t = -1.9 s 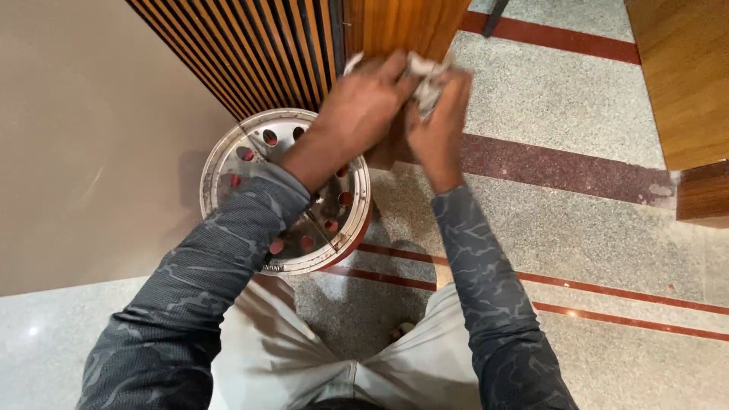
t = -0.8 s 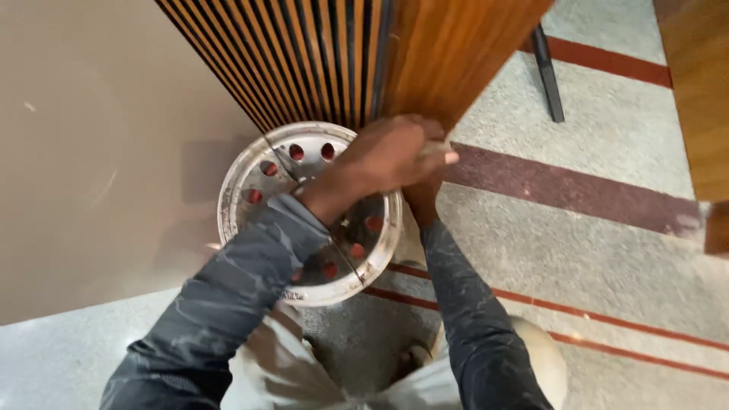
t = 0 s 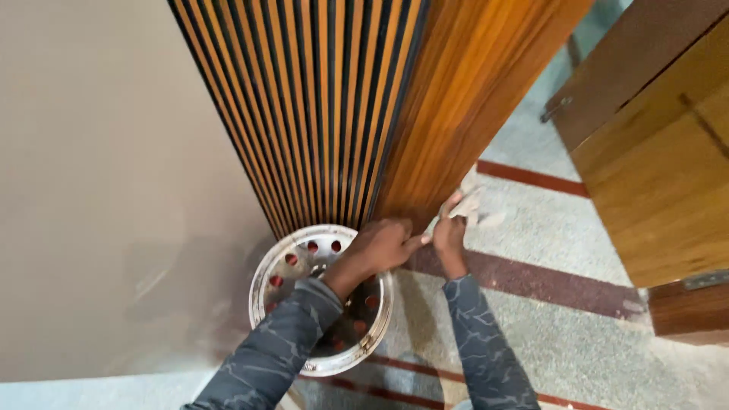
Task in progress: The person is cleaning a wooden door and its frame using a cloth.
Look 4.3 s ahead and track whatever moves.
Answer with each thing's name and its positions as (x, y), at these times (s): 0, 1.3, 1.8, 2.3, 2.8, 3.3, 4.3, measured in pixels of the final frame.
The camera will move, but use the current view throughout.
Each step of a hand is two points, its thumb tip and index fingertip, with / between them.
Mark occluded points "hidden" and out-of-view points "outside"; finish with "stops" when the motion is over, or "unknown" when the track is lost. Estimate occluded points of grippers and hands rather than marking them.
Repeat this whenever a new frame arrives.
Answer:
off-white cleaning cloth: (465, 207) (510, 36) hidden hidden outside outside outside
right hand: (453, 199)/(441, 204) (498, 39)/outside unknown

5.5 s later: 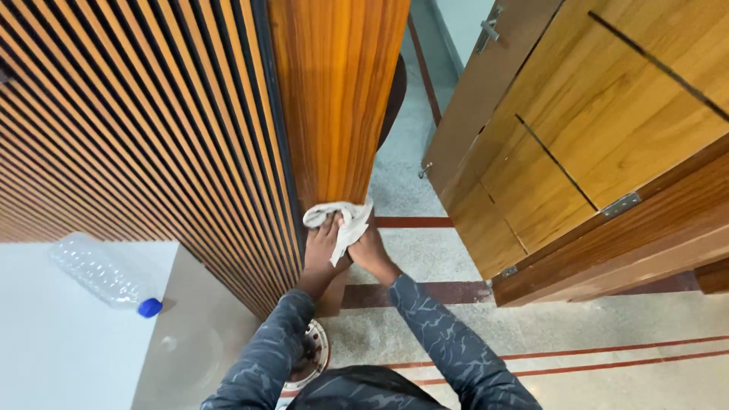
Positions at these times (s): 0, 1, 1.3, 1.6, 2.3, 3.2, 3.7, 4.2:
off-white cleaning cloth: (344, 222) (443, 351) (514, 339) (539, 338) (673, 305) outside outside outside
left hand: (350, 245)/(347, 215) (438, 367)/(446, 340) (498, 345)/(499, 334) (515, 335)/(519, 321) (639, 289)/(641, 271) outside outside outside
right hand: (341, 221)/(348, 207) (453, 348)/(450, 354) (532, 338)/(535, 345) (563, 360)/(568, 352) (713, 331)/(708, 309) outside outside outside

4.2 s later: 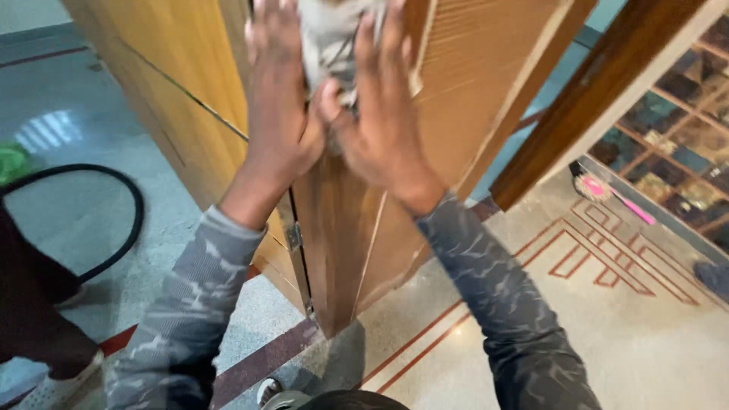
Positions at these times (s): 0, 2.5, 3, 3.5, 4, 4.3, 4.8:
off-white cleaning cloth: (338, 46) outside (311, 34) (330, 89) (342, 126) outside (352, 118)
left hand: (332, 88)/(288, 20) outside (281, 76)/outside unknown

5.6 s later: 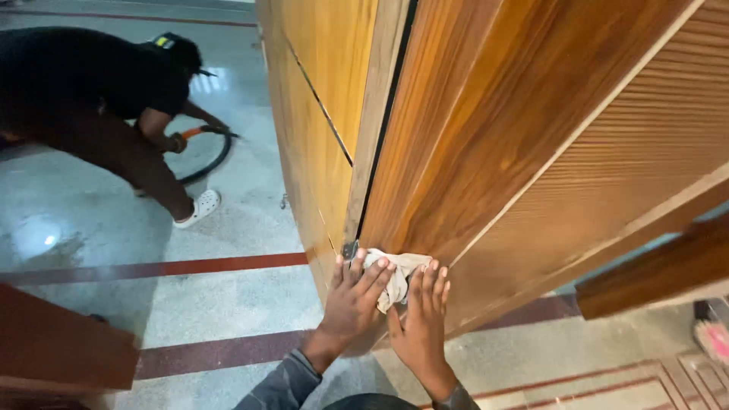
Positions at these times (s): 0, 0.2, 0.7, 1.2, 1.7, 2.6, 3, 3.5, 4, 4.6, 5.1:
off-white cleaning cloth: (395, 276) (401, 249) (428, 247) (414, 286) (461, 202) (411, 230) (439, 180) (384, 275) (390, 265) (394, 270) (391, 283)
left hand: (389, 309)/(393, 272) (391, 278)/(405, 241) (415, 270)/(428, 231) (400, 303)/(415, 272) (435, 227)/(451, 180) (414, 246)/(391, 192) (437, 209)/(415, 144) (384, 287)/(367, 250) (387, 282)/(376, 236) (401, 284)/(374, 238) (394, 296)/(372, 248)
right hand: (391, 309)/(421, 270) (410, 284)/(433, 246) (435, 270)/(469, 235) (416, 308)/(441, 273) (453, 225)/(505, 189) (415, 252)/(434, 215) (426, 220)/(468, 174) (389, 296)/(395, 267) (412, 279)/(411, 254) (402, 283)/(413, 262) (416, 293)/(407, 270)

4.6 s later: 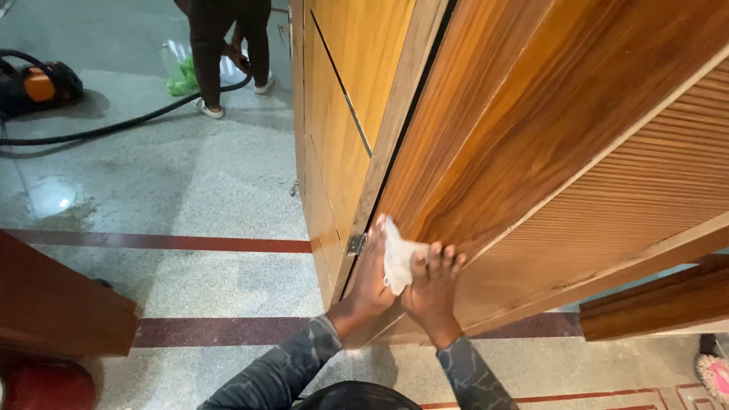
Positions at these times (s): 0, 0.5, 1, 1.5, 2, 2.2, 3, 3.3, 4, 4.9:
off-white cleaning cloth: (400, 257) (395, 271) (510, 200) (424, 270) (447, 219) (416, 247) (375, 283) (380, 267) (378, 279) (367, 277)
left hand: (405, 272)/(383, 222) (396, 283)/(380, 232) (478, 233)/(506, 188) (400, 290)/(411, 257) (424, 243)/(421, 193) (405, 268)/(398, 222) (381, 298)/(376, 282) (380, 281)/(376, 248) (363, 274)/(368, 257) (358, 277)/(354, 249)
right hand: (406, 273)/(420, 251) (419, 284)/(413, 259) (491, 209)/(579, 179) (427, 280)/(465, 250) (444, 223)/(495, 195) (415, 257)/(450, 231) (382, 305)/(394, 280) (383, 302)/(372, 298) (395, 293)/(384, 288) (391, 300)/(377, 298)

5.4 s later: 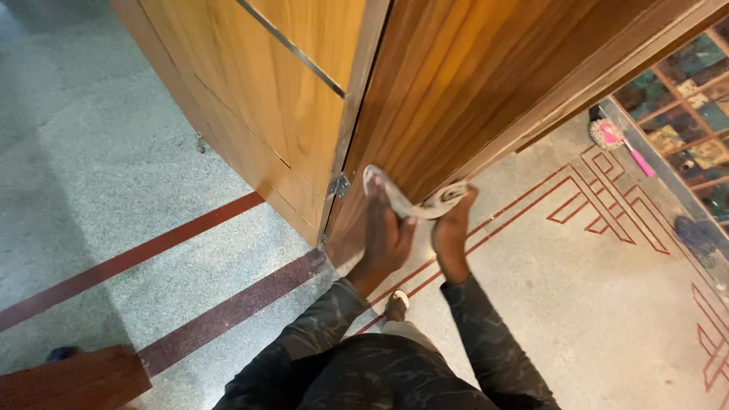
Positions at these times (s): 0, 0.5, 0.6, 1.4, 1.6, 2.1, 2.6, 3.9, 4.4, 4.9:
off-white cleaning cloth: (417, 203) (392, 215) (393, 215) (430, 194) (409, 204) (396, 51) (391, 87) hidden outside outside
left hand: (413, 219)/(384, 184) (402, 224)/(389, 209) (410, 225)/(386, 206) (415, 202)/(400, 159) (394, 195)/(390, 152) (396, 45)/outside (388, 101)/(360, 57) unknown
right hand: (459, 194)/(452, 183) (412, 220)/(403, 229) (418, 211)/(405, 236) (467, 207)/(454, 192) (431, 224)/(433, 207) (375, 119)/(378, 42) (353, 146)/(357, 80) unknown

